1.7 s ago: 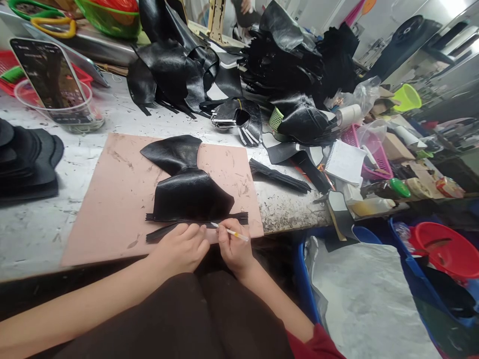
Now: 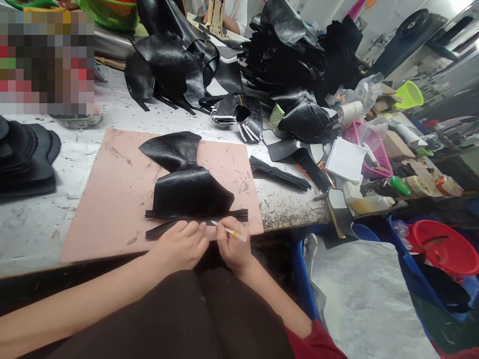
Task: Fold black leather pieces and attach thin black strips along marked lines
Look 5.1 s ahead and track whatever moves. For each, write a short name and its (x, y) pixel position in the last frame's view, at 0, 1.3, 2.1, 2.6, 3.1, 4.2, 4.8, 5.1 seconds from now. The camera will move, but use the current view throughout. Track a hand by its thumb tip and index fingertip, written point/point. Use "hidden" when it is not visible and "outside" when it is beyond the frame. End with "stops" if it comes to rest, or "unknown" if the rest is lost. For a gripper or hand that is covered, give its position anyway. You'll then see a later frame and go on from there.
white marking pen: (228, 230) (243, 234) (280, 215) stops
black leather boot upper: (186, 182) (186, 182) (186, 182) (188, 188) (193, 204) (183, 214) (169, 257) (170, 263)
thin black split strip: (196, 218) (197, 220) (201, 225) (199, 232) (219, 243) outside (164, 186) (166, 197)
left hand: (200, 239)/(198, 242) (201, 238)/(200, 242) (169, 245)/(173, 250) (173, 208)/(172, 197) (189, 240)/(191, 227) outside (154, 217)/(158, 211) (148, 230)/(155, 223)
right hand: (223, 226)/(217, 230) (235, 225)/(229, 232) (205, 232)/(189, 226) (190, 229)/(181, 232) (240, 230)/(245, 238) (149, 162)/(132, 146) (130, 242)/(126, 234) (147, 247)/(143, 244)

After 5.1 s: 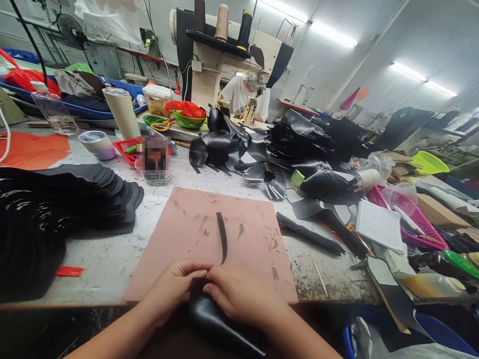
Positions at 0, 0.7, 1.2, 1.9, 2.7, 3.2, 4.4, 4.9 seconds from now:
black leather boot upper: (213, 315) (236, 327) (234, 327) (234, 329) (229, 332) (226, 315) (223, 313) (224, 327)
thin black split strip: (224, 244) (231, 253) (229, 252) (231, 251) (219, 274) (218, 274) (219, 277) (219, 290)
left hand: (213, 272)/(213, 267) (205, 286)/(210, 272) (206, 284)/(214, 273) (212, 285)/(213, 274) (216, 277)/(212, 268) (217, 281)/(217, 270) (207, 296)/(214, 298) (210, 302)/(214, 306)
right hand: (208, 289)/(204, 285) (218, 293)/(220, 296) (215, 286)/(218, 293) (217, 288)/(222, 291) (219, 289)/(221, 298) (222, 283)/(228, 291) (226, 287)/(232, 298) (224, 294)/(224, 301)

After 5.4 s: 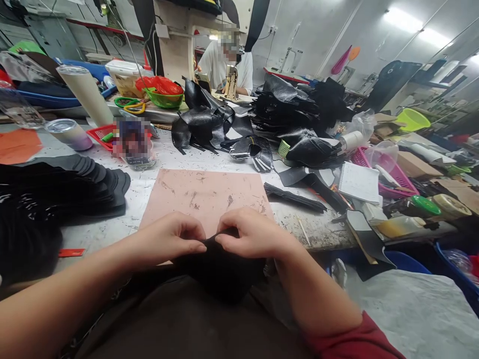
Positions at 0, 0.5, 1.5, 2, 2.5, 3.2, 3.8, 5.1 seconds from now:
black leather boot upper: (222, 271) (221, 270) (217, 267) (218, 271) (215, 268) (214, 264) (211, 258) (207, 260)
thin black split strip: (211, 240) (211, 238) (212, 232) (217, 226) (217, 225) (218, 228) (224, 219) (221, 214)
left hand: (205, 248)/(200, 252) (203, 250)/(206, 250) (210, 245)/(208, 242) (210, 242)/(212, 242) (209, 243)/(211, 242) (213, 237)/(217, 238) (219, 226)/(213, 232) (216, 226)/(218, 230)
right hand: (220, 240)/(219, 244) (216, 239)/(219, 244) (219, 236)/(223, 245) (223, 245)/(225, 248) (220, 242)/(231, 244) (224, 235)/(233, 240) (224, 230)/(232, 231) (227, 228)/(235, 232)

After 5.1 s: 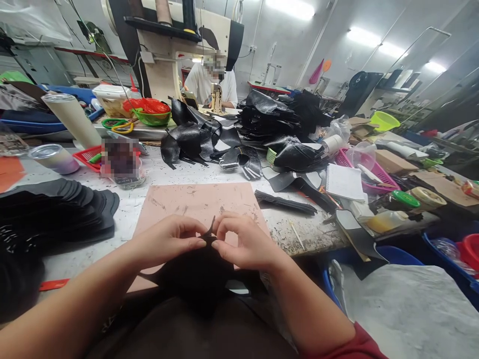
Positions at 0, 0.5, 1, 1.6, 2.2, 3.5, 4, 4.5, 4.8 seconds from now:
black leather boot upper: (200, 278) (196, 279) (196, 280) (203, 271) (203, 170) (185, 107) stops
thin black split strip: (210, 229) (211, 233) (212, 227) (206, 222) (182, 53) hidden hidden hidden hidden
left hand: (206, 242)/(209, 245) (206, 241)/(205, 247) (206, 241)/(208, 247) (196, 235)/(196, 246) (90, 243)/(87, 220) unknown
right hand: (216, 243)/(224, 247) (214, 242)/(218, 245) (213, 237)/(218, 241) (202, 247)/(210, 215) (190, 103)/(197, 113) (323, 207)/(319, 201) (282, 196)/(279, 194) (289, 195)/(282, 196) (298, 192)/(289, 191)

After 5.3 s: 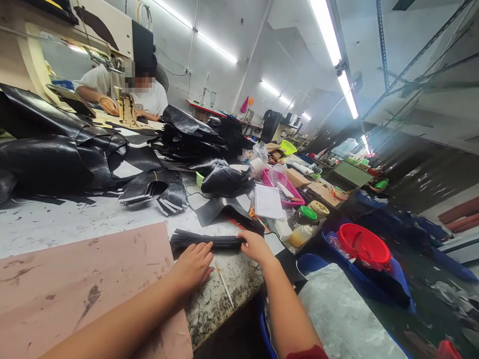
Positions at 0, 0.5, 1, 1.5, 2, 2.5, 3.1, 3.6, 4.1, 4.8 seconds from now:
thin black split strip: hidden hidden (213, 238) (160, 210) (103, 280) outside outside outside hidden outside
narrow black leather piece with grey tip: (226, 210) (226, 210) (226, 210) (226, 210) (228, 213) (228, 199) (89, 280) (74, 276) (59, 262) (97, 232)
left hand: (212, 265)/(209, 262) (220, 267)/(226, 254) (230, 243)/(229, 238) (164, 200)/(159, 200) unknown
right hand: (244, 244)/(235, 239) (237, 243)/(232, 237) (235, 255)/(230, 239) (230, 250)/(223, 241) (225, 221)/(227, 223) (209, 211)/(208, 217) (124, 284)/(139, 274) (90, 276)/(107, 278) (64, 282)/(52, 294) (96, 251)/(85, 257)

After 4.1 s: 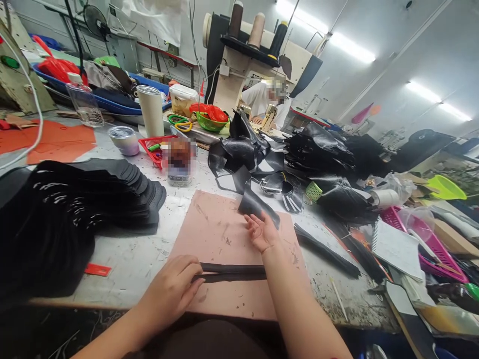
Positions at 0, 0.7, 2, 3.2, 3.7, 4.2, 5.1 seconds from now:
thin black split strip: (228, 271) (226, 270) (215, 275) (216, 278) (223, 274) (228, 274) (238, 271)
narrow black leather piece with grey tip: (251, 199) (262, 191) hidden hidden hidden hidden hidden
left hand: (197, 274)/(201, 279) (193, 275)/(200, 278) (200, 291)/(200, 293) (213, 299)/(202, 292) (222, 297)/(216, 270) (229, 299)/(222, 273) (235, 293)/(229, 269)
right hand: (259, 211)/(255, 215) (265, 202)/(262, 203) unknown

